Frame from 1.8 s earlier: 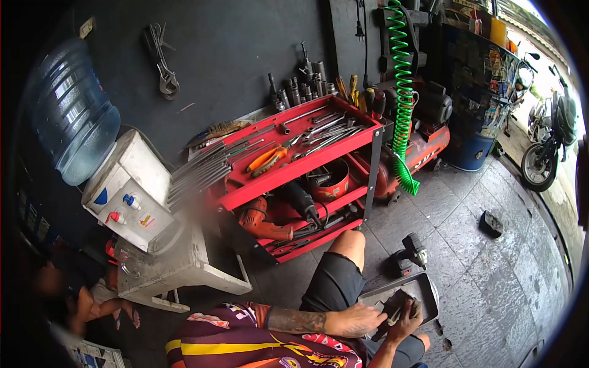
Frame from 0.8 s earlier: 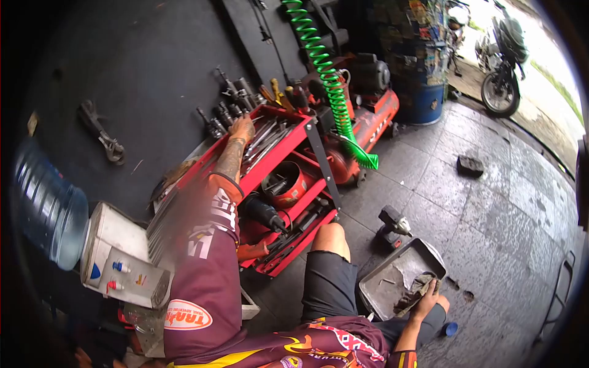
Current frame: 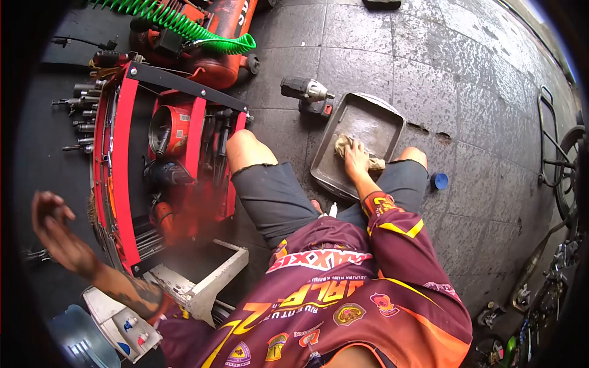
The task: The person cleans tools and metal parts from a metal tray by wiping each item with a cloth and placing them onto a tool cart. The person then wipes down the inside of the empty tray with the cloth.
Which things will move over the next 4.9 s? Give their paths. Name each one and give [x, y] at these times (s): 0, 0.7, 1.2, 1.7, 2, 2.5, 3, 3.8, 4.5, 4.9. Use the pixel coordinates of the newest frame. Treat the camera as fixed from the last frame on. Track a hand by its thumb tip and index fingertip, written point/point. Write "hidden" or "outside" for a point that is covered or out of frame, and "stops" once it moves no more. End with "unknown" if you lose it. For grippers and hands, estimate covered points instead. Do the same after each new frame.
dirty olive-beige cloth: [352, 151] [327, 150] [309, 165] [358, 172] [290, 173] [299, 212] [290, 218] [296, 203] [307, 189] [344, 194]
silver L-shaped hex key: [326, 157] [316, 155] [291, 156] [259, 157] [266, 161] [280, 167] [293, 174] [298, 151] [290, 168] [285, 178]
left hand: [49, 216]/[44, 189] [302, 166]/[300, 164] [309, 176]/[313, 178] [235, 187]/[247, 193] [280, 184]/[287, 188] [288, 205]/[295, 205] [268, 192]/[278, 201] [268, 170]/[285, 168] [311, 209]/[311, 212] [275, 218]/[287, 231]
right hand: [349, 154]/[349, 146] [334, 167]/[337, 152] [325, 173]/[321, 157] [353, 166]/[349, 155] [311, 182]/[305, 165] [294, 207]/[303, 204] [293, 212]/[299, 215] [302, 191]/[301, 196] [309, 186]/[309, 183] [364, 151]/[342, 155]

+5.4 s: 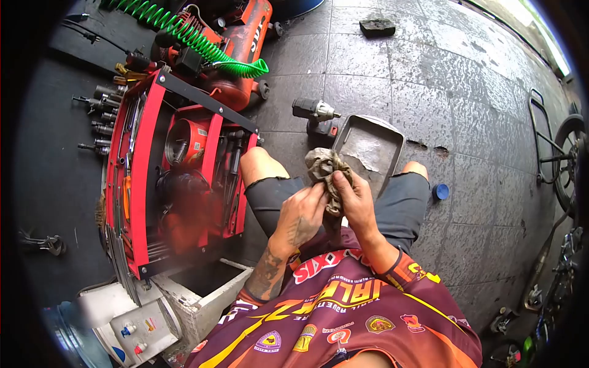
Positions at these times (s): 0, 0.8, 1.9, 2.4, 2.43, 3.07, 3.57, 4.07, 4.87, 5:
dirty olive-beige cloth: [327, 173] [331, 205] [308, 196] [311, 209] [312, 205] [359, 181] [359, 184] [358, 186] [372, 145] [363, 142]
left hand: [320, 193]/[321, 185] [321, 191]/[317, 185] [260, 174]/[268, 181] [268, 194]/[266, 187] [248, 188]/[247, 181] [107, 203]/[104, 202] [118, 217]/[116, 215] [118, 222]/[116, 217] [90, 232]/[88, 226] [135, 268]/[135, 265]
right hand: [337, 174]/[329, 169] [330, 180]/[327, 186] [312, 183]/[305, 178] [314, 186]/[308, 181] [319, 184]/[313, 179] [366, 160]/[359, 160] [365, 160]/[357, 162] [365, 160]/[356, 161] [371, 144]/[379, 140] [356, 144]/[363, 135]

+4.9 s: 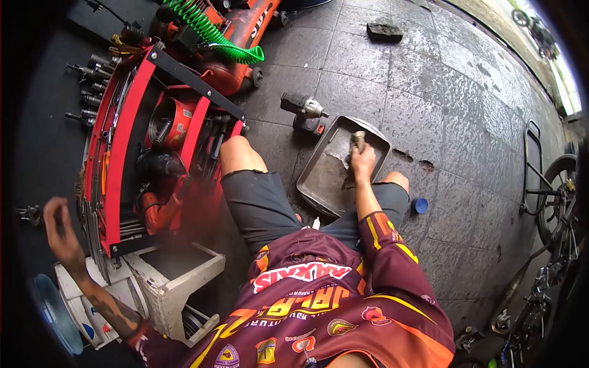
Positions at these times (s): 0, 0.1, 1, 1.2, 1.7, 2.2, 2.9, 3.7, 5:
dirty olive-beige cloth: [356, 149] [348, 144] [331, 153] [313, 168] [338, 192] [307, 180] [317, 176] [348, 186] [342, 196]
dark metal tool bit: hidden hidden hidden hidden hidden hidden [335, 167] [281, 170] [291, 201]
left hand: [65, 209]/[64, 202] [104, 249]/[105, 246] [208, 228]/[215, 227] [271, 174]/[274, 163] [315, 195]/[325, 179] [312, 191]/[312, 190] [308, 188]/[309, 188] [265, 171]/[269, 185] [279, 206]/[290, 215]
right hand: [355, 148]/[364, 145] [340, 146]/[349, 137] [326, 157]/[333, 152] [309, 173]/[306, 157] [326, 201]/[325, 188] [321, 184]/[321, 175] [328, 176]/[321, 173] [381, 168]/[366, 162] [360, 188]/[352, 171]

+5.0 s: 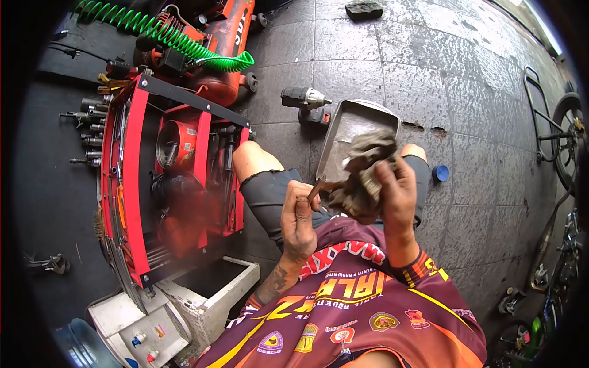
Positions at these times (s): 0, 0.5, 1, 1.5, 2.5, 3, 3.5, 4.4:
dirty olive-beige cloth: [364, 175] [346, 182] [331, 172] [336, 161] [335, 182] [352, 172] [382, 149] [466, 228]
dark metal tool bit: [314, 191] [328, 191] hidden hidden hidden [165, 150] hidden hidden
left hand: [302, 198]/[316, 206] [324, 192]/[339, 193] [334, 195]/[342, 196] [324, 181]/[322, 174] [337, 196]/[329, 194] [163, 157]/[165, 162] [167, 155]/[166, 145] [277, 148]/[286, 137]
right hand: [380, 162]/[369, 147] [347, 178]/[343, 172] [337, 187]/[335, 173] [352, 164]/[339, 162] [340, 161]/[341, 161] [365, 145]/[358, 150] [395, 137]/[405, 135] [482, 227]/[489, 228]

